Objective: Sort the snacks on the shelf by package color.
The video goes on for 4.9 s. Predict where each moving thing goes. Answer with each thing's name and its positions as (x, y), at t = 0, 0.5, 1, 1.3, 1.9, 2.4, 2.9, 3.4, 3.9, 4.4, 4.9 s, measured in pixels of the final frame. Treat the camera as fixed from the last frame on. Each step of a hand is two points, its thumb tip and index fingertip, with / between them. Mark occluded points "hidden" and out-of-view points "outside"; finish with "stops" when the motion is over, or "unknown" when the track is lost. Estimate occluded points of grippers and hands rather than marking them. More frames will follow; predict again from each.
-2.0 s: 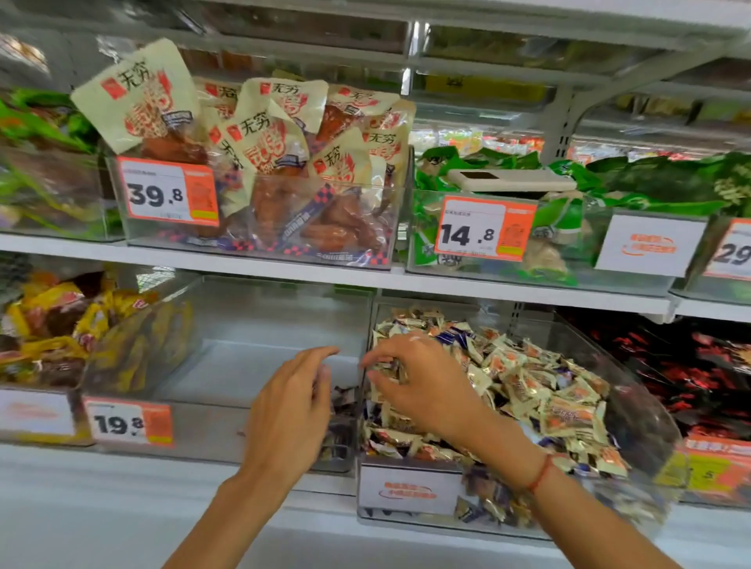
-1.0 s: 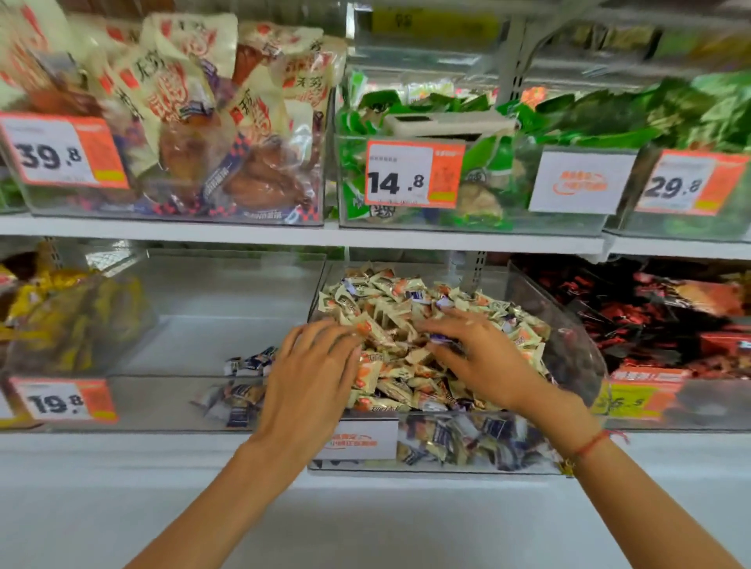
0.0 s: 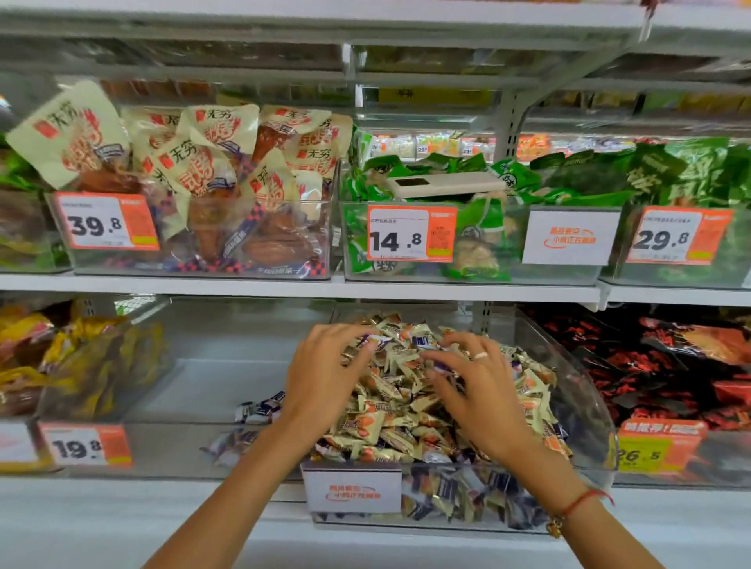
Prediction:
purple and white wrapped candy: (371, 340) (240, 364) hidden hidden hidden hidden hidden hidden hidden hidden hidden
purple and white wrapped candy: hidden hidden hidden (458, 401) (519, 377) (384, 390) (351, 402) (243, 361) hidden hidden hidden
purple and white wrapped candy: hidden hidden hidden hidden hidden hidden (436, 438) (297, 358) hidden hidden hidden
left hand: (377, 340)/(377, 325) (242, 357)/(246, 358) (396, 386)/(416, 360) (450, 407)/(454, 373) (427, 369)/(428, 341) (385, 397)/(386, 373) (346, 407)/(345, 380) (249, 355)/(254, 348) (309, 393)/(310, 360) (310, 410)/(314, 363) (311, 407)/(314, 362)
right hand: (427, 372)/(420, 351) (275, 359)/(265, 341) (461, 393)/(458, 368) (446, 419)/(453, 374) (507, 377)/(511, 373) (415, 424)/(409, 398) (438, 441)/(439, 453) (293, 362)/(276, 349) (361, 422)/(342, 393) (374, 399)/(353, 374) (437, 395)/(414, 369)

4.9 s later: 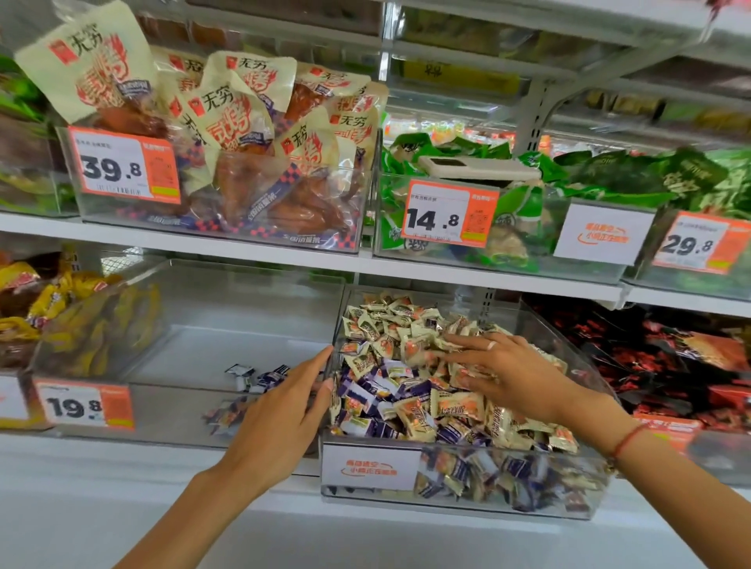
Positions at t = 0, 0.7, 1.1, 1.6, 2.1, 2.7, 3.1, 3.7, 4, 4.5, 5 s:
purple and white wrapped candy: hidden hidden (336, 350) (275, 349) hidden hidden hidden hidden hidden hidden hidden
purple and white wrapped candy: hidden (426, 375) (423, 360) (397, 339) hidden hidden hidden hidden hidden hidden hidden
purple and white wrapped candy: hidden hidden hidden hidden hidden (389, 351) (345, 334) (291, 342) (302, 350) (303, 348) (292, 354)
purple and white wrapped candy: hidden hidden hidden hidden hidden hidden hidden hidden hidden (374, 365) (315, 370)
left hand: (335, 381)/(337, 336) (394, 377)/(400, 353) (346, 361)/(346, 344) (276, 347)/(280, 339) (243, 368)/(253, 339) (354, 361)/(354, 331) (370, 340)/(355, 318) (310, 339)/(308, 337) (328, 351)/(325, 349) (326, 350)/(325, 347) (313, 351)/(316, 353)
right hand: (455, 378)/(432, 352) (412, 380)/(402, 365) (405, 359)/(406, 348) (379, 347)/(381, 339) (323, 339)/(319, 311) (399, 367)/(396, 345) (357, 353)/(353, 330) (378, 371)/(371, 362) (410, 389)/(391, 353) (362, 371)/(351, 349) (346, 402)/(346, 387)

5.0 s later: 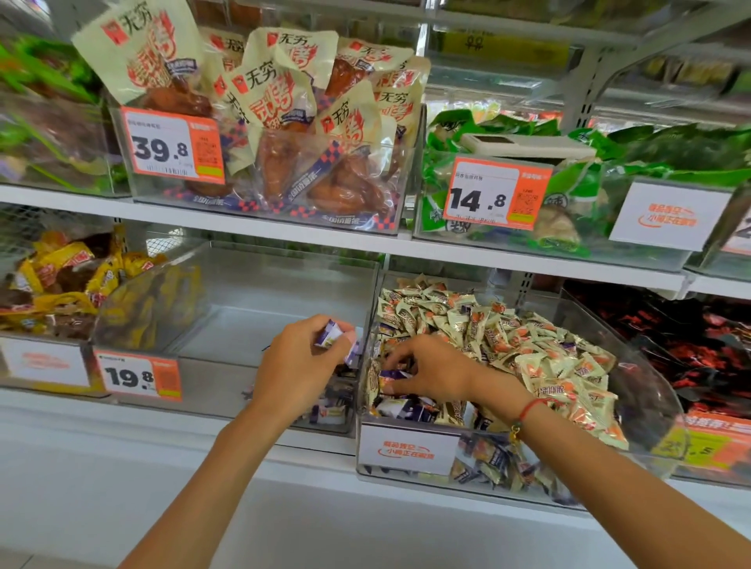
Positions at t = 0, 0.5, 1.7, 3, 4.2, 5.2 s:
purple and white wrapped candy: (331, 334) (298, 325) hidden hidden hidden hidden
bunch of purple wrapped candies: (395, 375) (383, 316) hidden hidden hidden hidden
purple and white wrapped candy: hidden hidden (395, 380) (481, 397) (497, 382) (270, 326)
purple and white wrapped candy: hidden hidden hidden (500, 324) (533, 339) (312, 305)
left hand: (351, 333)/(354, 334) (316, 313)/(325, 315) (376, 374)/(380, 319) (480, 398)/(491, 379) (519, 390)/(489, 363) (278, 325)/(275, 312)
right hand: (382, 385)/(381, 370) (382, 306)/(383, 294) (398, 389)/(389, 374) (505, 324)/(506, 324) (542, 339)/(534, 325) (313, 304)/(307, 298)

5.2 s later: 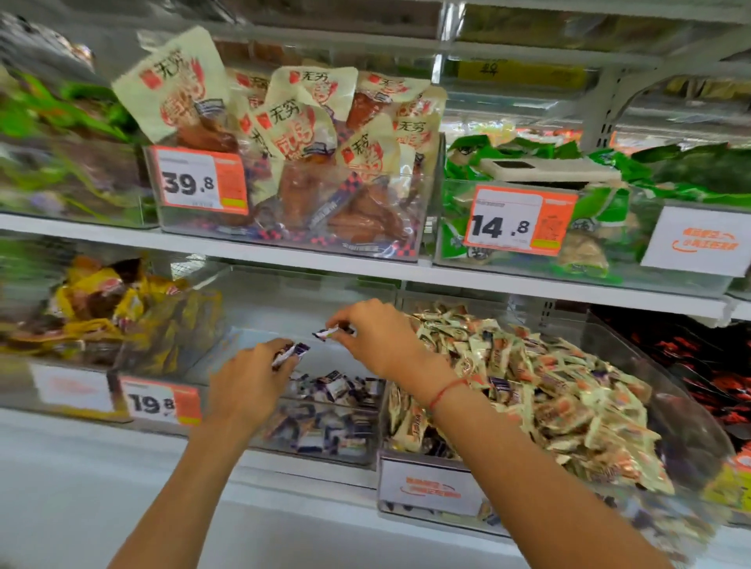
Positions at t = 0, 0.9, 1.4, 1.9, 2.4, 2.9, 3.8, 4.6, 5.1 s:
purple and white wrapped candy: hidden hidden (494, 391) (462, 368) (462, 345) (464, 396) (476, 393) (468, 388) (481, 386)
left hand: (298, 352)/(295, 338) (508, 388)/(507, 369) (504, 402)/(502, 369) (476, 375)/(472, 349) (483, 353)/(473, 338) (481, 399)/(483, 376) (493, 395)/(494, 357) (487, 395)/(486, 370) (499, 394)/(499, 368)
right hand: (333, 331)/(327, 325) (553, 425)/(542, 399) (556, 418)/(578, 365) (500, 371)/(519, 343) (522, 372)/(486, 354) (542, 365)/(557, 362) (571, 385)/(573, 379) (553, 364)/(565, 360) (506, 366)/(515, 340)

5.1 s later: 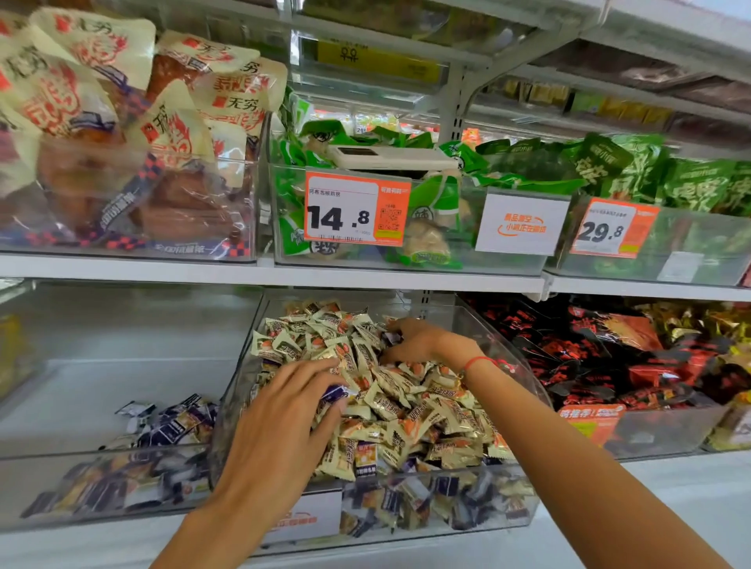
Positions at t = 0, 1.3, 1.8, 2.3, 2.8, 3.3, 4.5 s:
purple and white wrapped candy: (336, 393) (106, 378) hidden hidden hidden hidden hidden
purple and white wrapped candy: (393, 338) (228, 313) hidden hidden hidden hidden hidden
purple and white wrapped candy: hidden hidden hidden hidden hidden (342, 384) (318, 413)
left hand: (351, 399)/(357, 368) (134, 371)/(118, 387) (97, 404)/(112, 373) (349, 410)/(363, 378) (401, 379)/(384, 359) (357, 395)/(365, 364) (327, 407)/(335, 376)
right hand: (378, 360)/(388, 331) (210, 324)/(208, 301) (167, 389)/(154, 360) (473, 398)/(472, 379) (464, 396)/(453, 371) (414, 344)/(403, 342) (405, 360)/(423, 367)

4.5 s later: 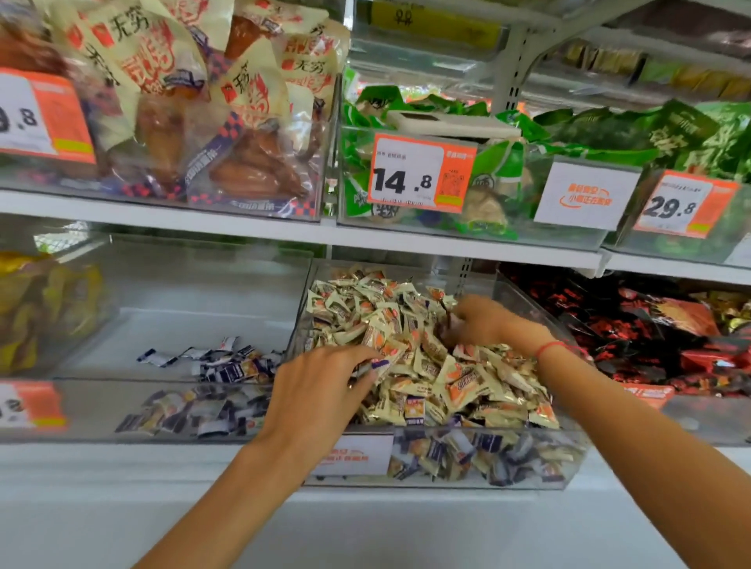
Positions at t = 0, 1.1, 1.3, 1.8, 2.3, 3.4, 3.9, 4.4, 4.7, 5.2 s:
purple and white wrapped candy: hidden hidden hidden (411, 303) (411, 303) (364, 315) hidden hidden hidden hidden
purple and white wrapped candy: hidden hidden hidden hidden hidden hidden hidden hidden (315, 329) (292, 297)
left hand: (382, 361)/(388, 335) (271, 315)/(292, 289) (391, 341)/(417, 323) (431, 325)/(424, 307) (418, 343)/(429, 317) (386, 329)/(387, 303) (240, 328)/(252, 308) (305, 364)/(305, 323) (299, 359)/(300, 320) (311, 299)/(311, 278)
right hand: (448, 329)/(466, 337) (406, 349)/(403, 341) (534, 360)/(538, 337) (526, 380)/(533, 356) (438, 303)/(430, 298) (381, 346)/(395, 308) (398, 371)/(382, 341) (361, 327)/(348, 308) (305, 340)/(310, 337) (317, 287)/(314, 296)

